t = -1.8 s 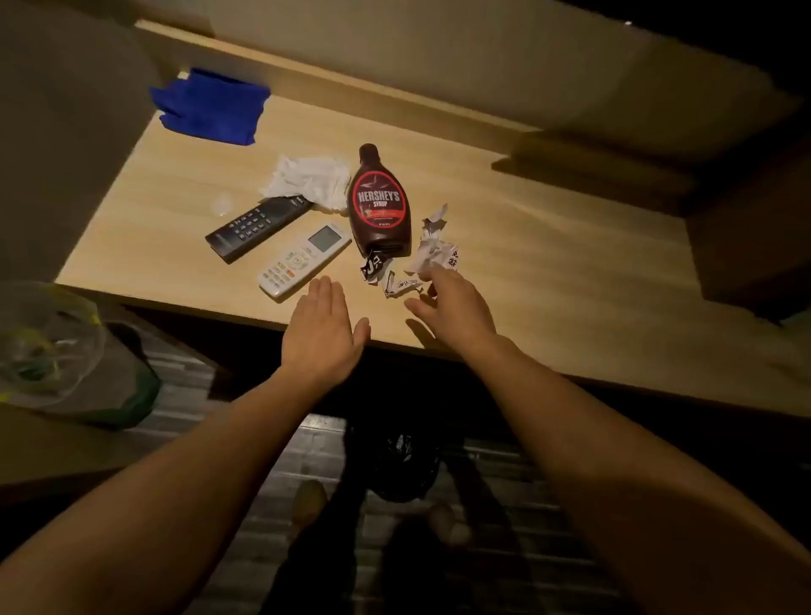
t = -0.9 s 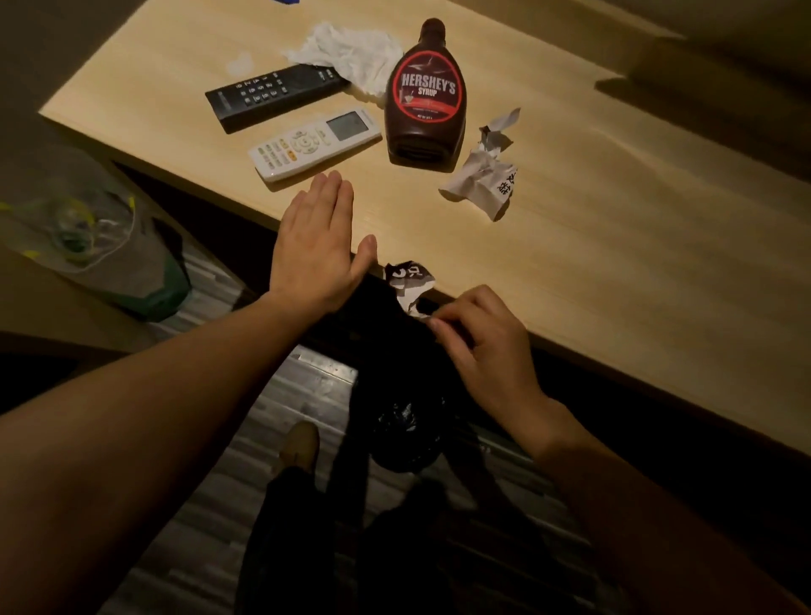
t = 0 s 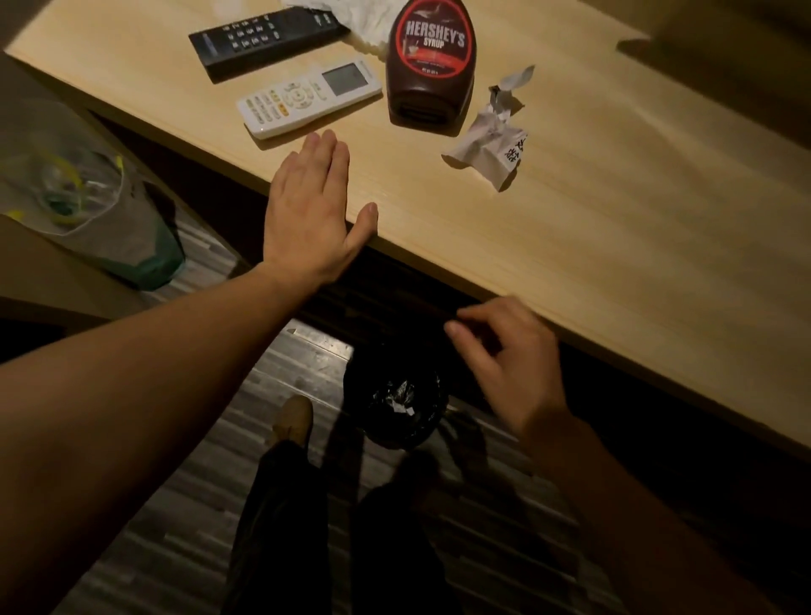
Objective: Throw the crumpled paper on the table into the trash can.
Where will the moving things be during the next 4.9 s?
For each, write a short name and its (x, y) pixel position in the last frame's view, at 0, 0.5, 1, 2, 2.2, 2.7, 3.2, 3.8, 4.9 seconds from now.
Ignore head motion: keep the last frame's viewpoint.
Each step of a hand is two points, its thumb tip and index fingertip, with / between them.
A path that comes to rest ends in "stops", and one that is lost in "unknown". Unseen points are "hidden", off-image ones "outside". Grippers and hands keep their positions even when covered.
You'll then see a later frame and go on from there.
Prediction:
crumpled white paper with small print: (492, 138) (489, 135) (473, 213) (393, 399) stops
crumpled white tissue: (364, 16) (364, 16) (364, 16) (364, 16) (364, 16) (364, 16) (338, 14) outside (407, 384)
left hand: (370, 197)/(333, 141) (368, 202)/(334, 146) (368, 202)/(332, 148) (370, 200)/(336, 143) (372, 200)/(336, 144) (384, 189)/(336, 139) (373, 201)/(336, 157) (373, 200)/(336, 155) (373, 191)/(334, 140)
right hand: (454, 324)/(457, 314) (470, 130)/(500, 90) (464, 190)/(470, 190) (414, 370)/(430, 360) (412, 338)/(428, 323) (410, 85)/(431, 67) (349, 34)/outside outside (428, 396)/(432, 388)

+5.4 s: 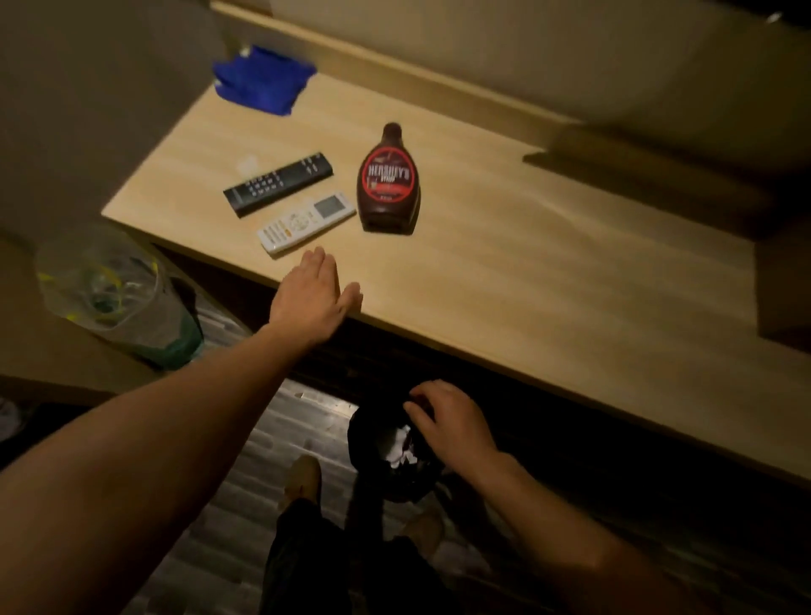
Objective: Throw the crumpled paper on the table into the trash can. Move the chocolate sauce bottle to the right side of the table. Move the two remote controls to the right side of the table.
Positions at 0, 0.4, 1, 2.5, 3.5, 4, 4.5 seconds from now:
Hershey's chocolate syrup bottle: (389, 181) (389, 181) (387, 178) (559, 168) (618, 177) stops
white remote control: (305, 223) (305, 223) (305, 223) (305, 223) (305, 223) (305, 223) (323, 222)
left hand: (356, 281)/(328, 257) (372, 252)/(339, 230) (367, 178)/(342, 183) (538, 182)/(533, 160) (588, 188)/(590, 163) (472, 181)/(461, 155) (336, 218)/(310, 199)
right hand: (407, 400)/(411, 393) (429, 233)/(447, 206) (399, 161)/(419, 144) (578, 156)/(597, 151) (625, 185)/(651, 169) (514, 228)/(549, 214) (390, 265)/(447, 227)

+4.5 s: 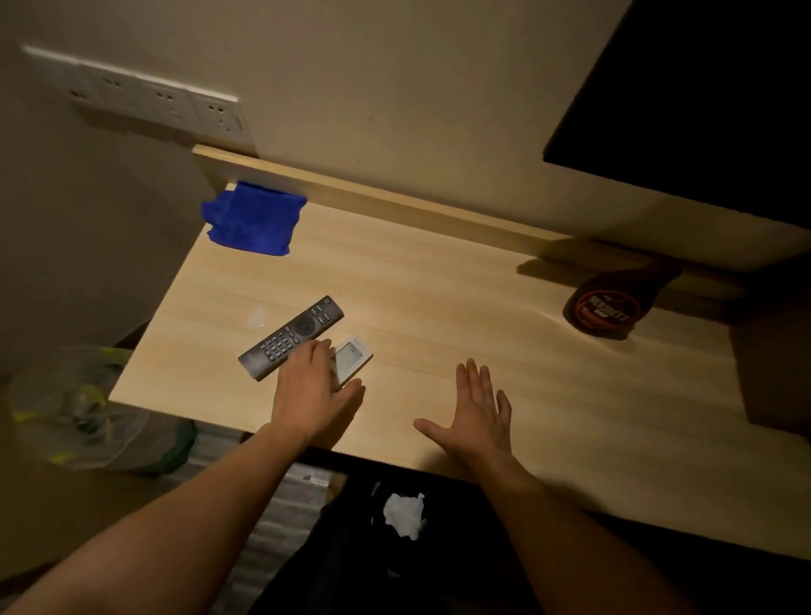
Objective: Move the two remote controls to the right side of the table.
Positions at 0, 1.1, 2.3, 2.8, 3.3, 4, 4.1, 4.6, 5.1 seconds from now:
white remote control: (340, 365) (428, 371) (587, 364) (583, 371) stops
black remote control: (291, 337) (291, 337) (291, 337) (291, 337) (292, 333) (318, 322) (344, 320) (509, 353) (542, 356)
left hand: (360, 380)/(327, 353) (433, 401)/(402, 379) (612, 399)/(569, 367) (509, 372)/(468, 355) (294, 356)/(251, 329) (320, 355)/(288, 346) (351, 352)/(318, 346) (528, 384)/(495, 373) (562, 385)/(530, 369)
right hand: (418, 417)/(464, 362) (483, 427)/(530, 374) (576, 441)/(634, 396) (545, 436)/(600, 382) (385, 398)/(434, 337) (388, 400)/(434, 334) (409, 397)/(458, 333) (561, 432)/(630, 395) (572, 435)/(633, 401)

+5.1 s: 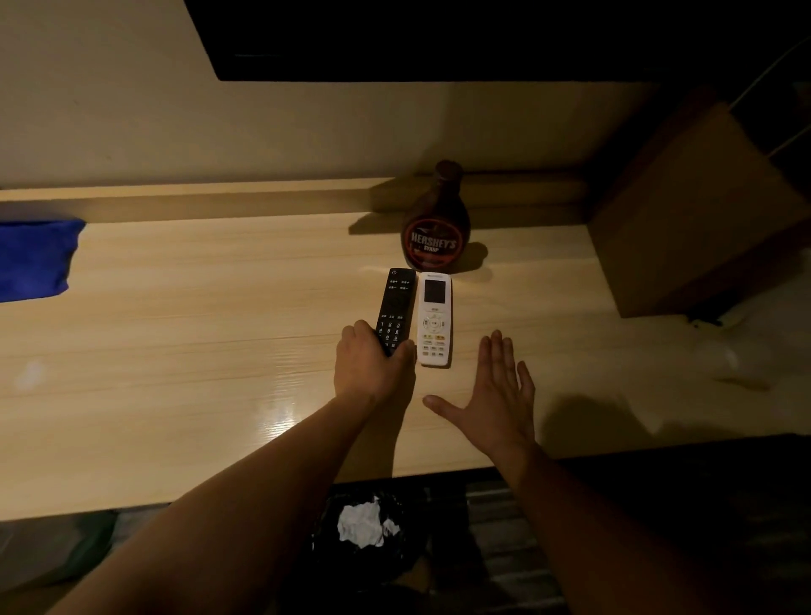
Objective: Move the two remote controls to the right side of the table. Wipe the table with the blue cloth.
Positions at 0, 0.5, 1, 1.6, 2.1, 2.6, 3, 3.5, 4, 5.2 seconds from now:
blue cloth: (34, 259) (34, 259) (34, 259) (34, 259) (32, 260) (14, 279) outside outside outside (50, 262)
left hand: (410, 341)/(375, 334) (380, 346)/(350, 343) (157, 399)/(119, 379) (12, 333)/outside (50, 248)/(39, 220) (44, 275)/(35, 241) (18, 339)/(8, 298) outside outside outside
right hand: (426, 393)/(492, 334) (425, 394)/(492, 333) (242, 408)/(273, 316) (117, 348)/(177, 289) (118, 350)/(185, 290) (128, 350)/(184, 291) (117, 353)/(175, 293) (116, 357)/(177, 296) (116, 356)/(177, 296) (104, 331)/(154, 281)

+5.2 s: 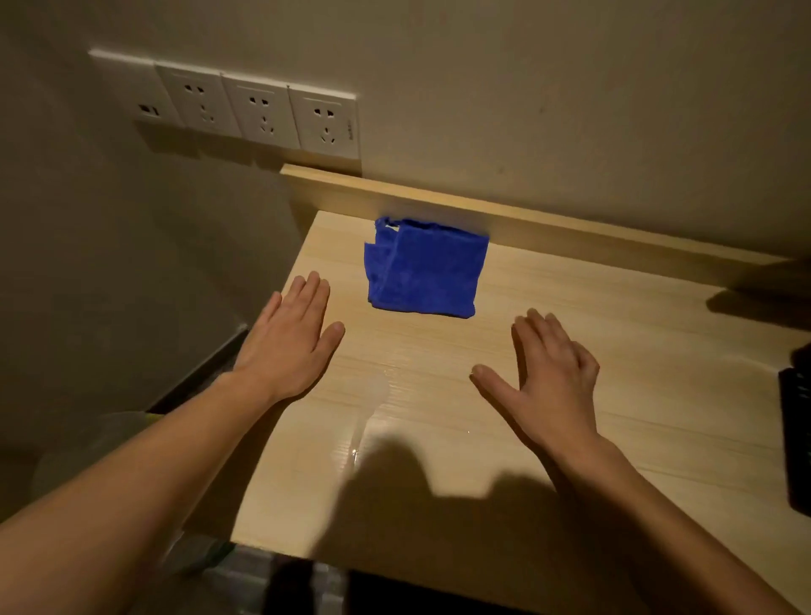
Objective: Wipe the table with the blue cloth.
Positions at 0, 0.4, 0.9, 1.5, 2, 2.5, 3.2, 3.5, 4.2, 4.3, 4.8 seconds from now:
blue cloth: (426, 268) (421, 264) (412, 296) (387, 424) (372, 501) (421, 541) (475, 268) (486, 285) (488, 423) (487, 447) (476, 551)
left hand: (338, 320)/(321, 277) (338, 319)/(321, 275) (335, 315)/(322, 276) (328, 326)/(321, 297) (338, 362)/(330, 330) (380, 368)/(348, 323) (388, 371)/(348, 317) (389, 372)/(349, 318) stops
right hand: (478, 362)/(516, 315) (385, 273)/(403, 235) (362, 319)/(388, 265) (326, 465)/(352, 381) (324, 550)/(342, 454) (419, 551)/(400, 520) (456, 277)/(464, 246) (441, 310)/(459, 259) (436, 469)/(450, 389) (437, 499)/(450, 414) (452, 603)/(452, 519)

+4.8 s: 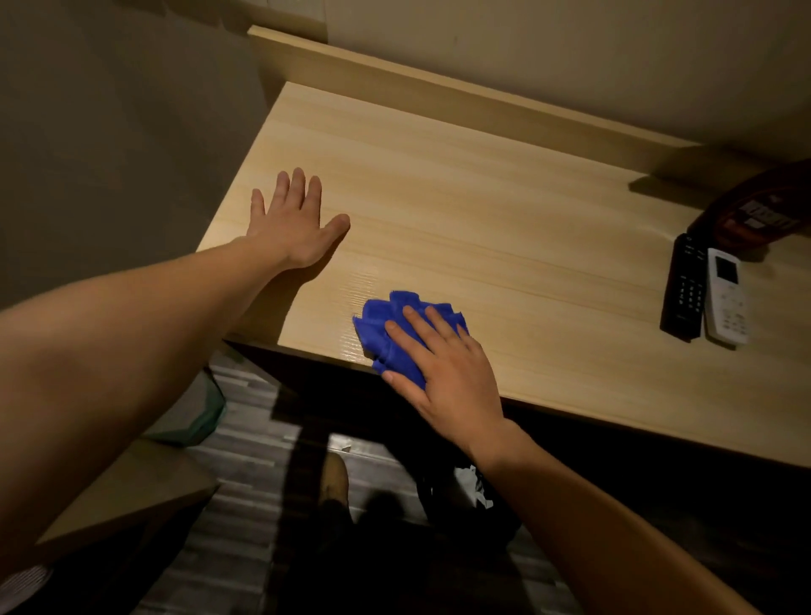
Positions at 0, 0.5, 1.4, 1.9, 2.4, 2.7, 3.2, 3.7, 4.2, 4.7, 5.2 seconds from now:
blue cloth: (408, 337) (510, 244) (504, 159) (499, 217) (492, 307) (494, 342) (578, 284) (569, 178) (576, 188) (585, 258) (591, 341)
left hand: (344, 212)/(313, 176) (424, 240)/(402, 204) (424, 241)/(404, 201) (426, 243)/(402, 205) (425, 245)/(402, 207) (426, 244)/(403, 207) (500, 259)/(482, 219) (501, 260)/(482, 217) (503, 258)/(484, 217) (502, 263)/(481, 223) (502, 264)/(480, 225)
right hand: (386, 369)/(392, 319) (504, 252)/(506, 227) (484, 161)/(491, 141) (477, 229)/(486, 199) (474, 328)/(480, 286) (482, 364)/(483, 323) (580, 280)/(574, 256) (560, 178)/(564, 161) (545, 198)/(565, 168) (549, 271)/(573, 232) (557, 361)/(580, 309)

